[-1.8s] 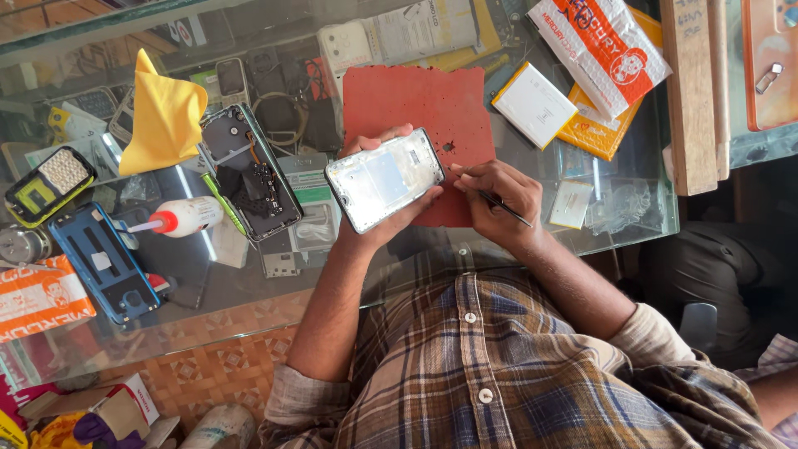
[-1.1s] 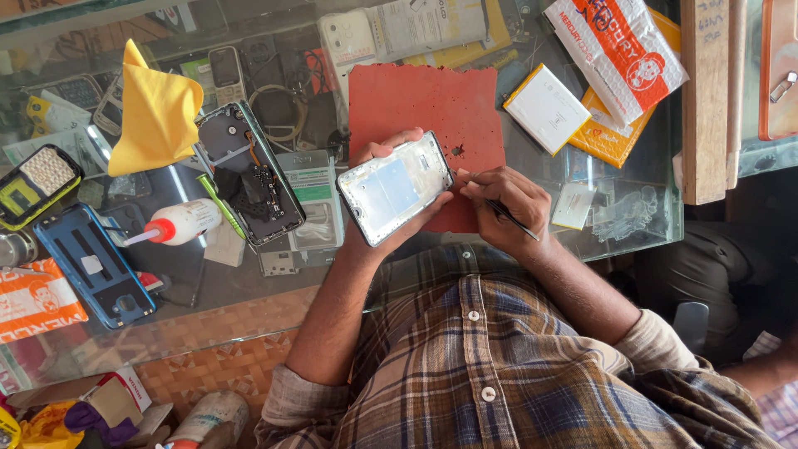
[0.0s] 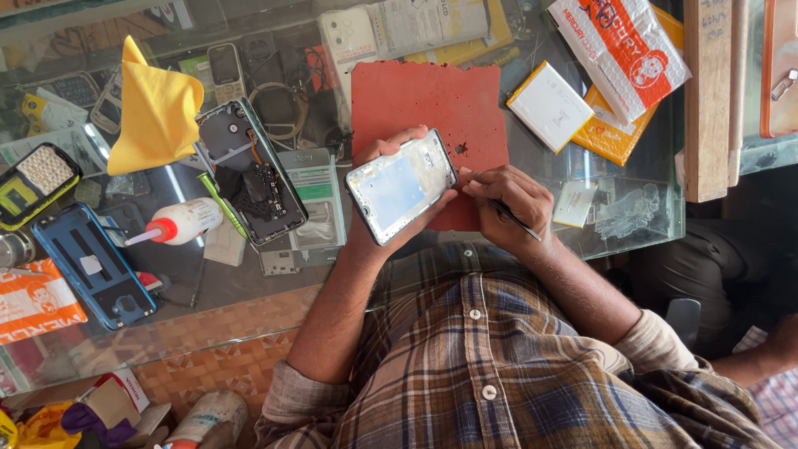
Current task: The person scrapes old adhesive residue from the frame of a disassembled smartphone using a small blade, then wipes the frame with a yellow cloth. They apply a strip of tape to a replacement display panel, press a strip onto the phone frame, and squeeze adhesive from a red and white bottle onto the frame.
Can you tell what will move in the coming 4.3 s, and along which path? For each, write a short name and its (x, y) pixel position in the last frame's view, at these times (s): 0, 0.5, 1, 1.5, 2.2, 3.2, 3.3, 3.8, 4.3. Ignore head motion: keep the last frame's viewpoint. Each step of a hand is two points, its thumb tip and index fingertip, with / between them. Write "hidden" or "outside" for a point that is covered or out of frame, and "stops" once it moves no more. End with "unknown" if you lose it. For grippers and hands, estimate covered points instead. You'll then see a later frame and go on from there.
thin black blade tool: (509, 215) (504, 219) (485, 214) (504, 223) (501, 225) (499, 209) (505, 211) (504, 225) (502, 227)
left hand: (452, 192)/(399, 145) (456, 197)/(421, 136) (449, 199)/(414, 146) (446, 202)/(400, 154) stops
right hand: (477, 186)/(475, 187) (478, 195)/(475, 197) (468, 194)/(463, 187) (470, 194)/(471, 198) (470, 198)/(473, 202) (468, 187)/(478, 192) (466, 188)/(483, 195) (471, 197)/(474, 203) (469, 198)/(473, 205)

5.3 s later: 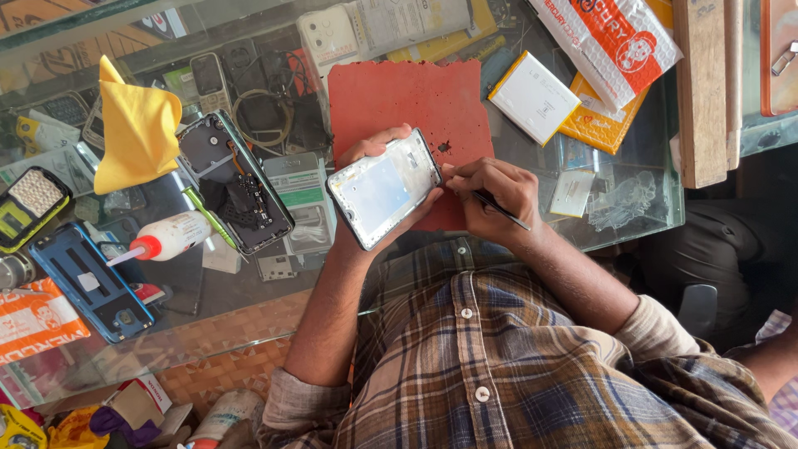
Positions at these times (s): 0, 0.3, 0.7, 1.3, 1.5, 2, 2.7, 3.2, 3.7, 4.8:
silver smartphone frame: (384, 187) (384, 187) (387, 186) (397, 183) (400, 183) (400, 174) (377, 145) (373, 82) (378, 101) (384, 97)
thin black blade tool: (495, 206) (492, 202) (496, 200) (496, 200) (495, 200) (489, 194) (478, 148) (490, 52) (474, 82) (469, 101)
red work mat: (409, 143) (409, 143) (409, 143) (409, 143) (409, 143) (409, 143) (409, 143) (408, 120) (413, 135) (413, 135)
white battery with yellow edges: (532, 97) (532, 97) (532, 97) (532, 97) (532, 97) (532, 97) (532, 97) (547, 65) (560, 68) (560, 68)
left hand: (438, 191)/(383, 147) (436, 191)/(383, 146) (440, 191)/(392, 141) (443, 195)/(396, 120) (443, 193)/(398, 124) (443, 184)/(410, 125) (427, 159)/(385, 105) (426, 105)/(384, 51) (430, 121)/(398, 67) (433, 122)/(410, 66)
right hand: (460, 183)/(465, 189) (456, 175)/(460, 180) (460, 175)/(465, 180) (460, 171)/(467, 179) (461, 173)/(468, 179) (458, 170)/(456, 171) (452, 137)/(459, 135) (457, 55)/(463, 47) (446, 68)/(450, 54) (442, 83)/(444, 75)

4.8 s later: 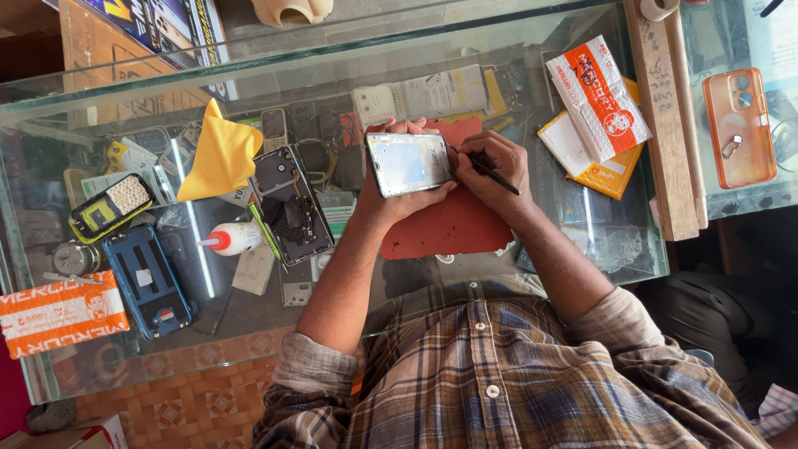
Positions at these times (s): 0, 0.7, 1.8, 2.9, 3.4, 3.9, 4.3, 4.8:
silver smartphone frame: (409, 163) (405, 166) (418, 208) (418, 221) stops
thin black blade tool: (487, 171) (491, 184) (521, 163) stops
blue-handled tool: hidden hidden hidden hidden hidden (583, 96) (505, 153) (456, 171)
left hand: (451, 189)/(435, 139) (449, 189)/(428, 143) (423, 169)/(413, 160) (422, 178)/(416, 175) (425, 175)/(420, 169) (425, 178)/(418, 177) (422, 174)/(417, 170) (424, 174)/(417, 166)
right hand: (462, 156)/(464, 150) (464, 168)/(466, 163) (486, 189)/(505, 137) (676, 55)/(686, 49) unknown

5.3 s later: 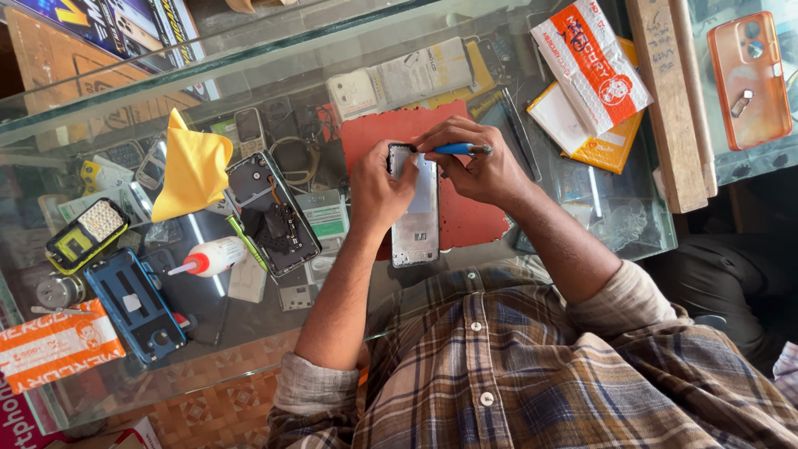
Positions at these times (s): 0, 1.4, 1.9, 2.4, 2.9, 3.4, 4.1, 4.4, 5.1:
silver smartphone frame: (414, 206) (402, 208) (407, 200) (415, 193) (420, 192) (409, 197) (400, 202) (396, 204) (393, 208)
yellow cloth: (191, 170) (191, 170) (191, 170) (191, 170) (174, 171) (491, 85) (424, 150) (422, 153) (420, 158)
left hand: (416, 158)/(408, 154) (401, 161)/(397, 159) (406, 153)/(399, 150) (414, 148)/(406, 149) (423, 148)/(407, 138) (408, 151)/(404, 144) (400, 153)/(396, 149) (395, 153)/(392, 150) (390, 166)/(393, 140)

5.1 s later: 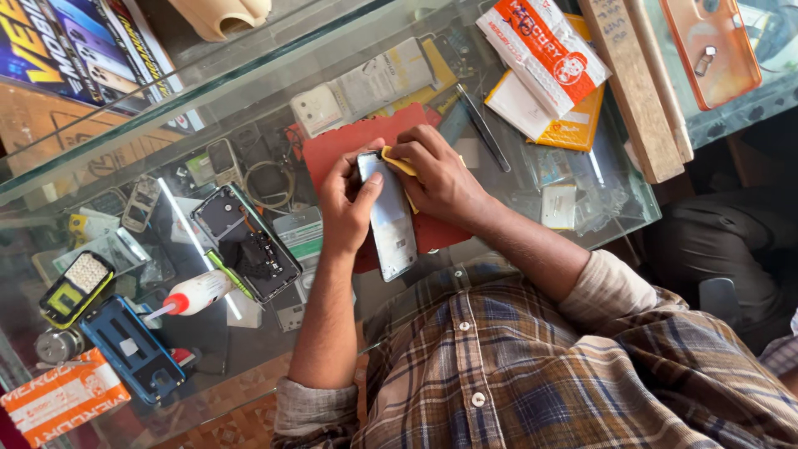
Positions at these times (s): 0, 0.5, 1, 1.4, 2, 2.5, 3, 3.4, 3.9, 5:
silver smartphone frame: (387, 216) (390, 208) (404, 190) (404, 189) (380, 207) (383, 202) stops
yellow cloth: (405, 162) (414, 165) (451, 152) (452, 151) (401, 150) (397, 150) (397, 150) (397, 151) (398, 149) (403, 148)
left hand: (377, 174)/(376, 147) (387, 172)/(371, 146) (440, 188)/(405, 170) (437, 189)/(412, 170) (350, 166)/(364, 141) (358, 155)/(367, 141) stops
right hand: (398, 173)/(392, 153) (407, 153)/(408, 141) (445, 132)/(446, 129) (446, 131)/(448, 129) (405, 166)/(386, 146) (392, 163)/(377, 140) (393, 159)/(379, 138) (393, 163)/(377, 139) (389, 159)/(377, 139) (394, 153)/(384, 133)

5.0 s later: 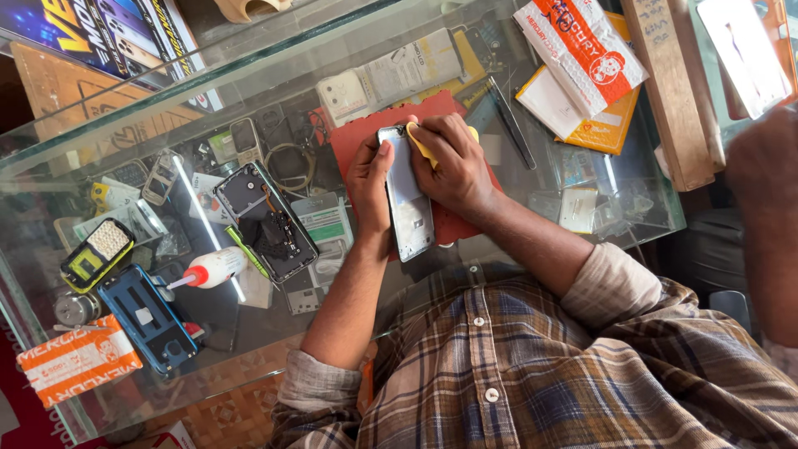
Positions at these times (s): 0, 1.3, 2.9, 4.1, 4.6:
silver smartphone frame: (407, 193) (405, 192) (440, 155) (436, 164) (436, 164)
yellow cloth: (428, 142) (423, 138) (607, 64) (606, 53) (606, 53)
left hand: (384, 147)/(394, 135) (384, 143)/(392, 130) (419, 142)/(407, 140) (418, 332)/(411, 324) (385, 359)/(381, 347)
right hand: (417, 146)/(410, 125) (414, 151)/(406, 125) (583, 73)/(602, 44) (493, 120)/(497, 100) (545, 128)/(551, 117)

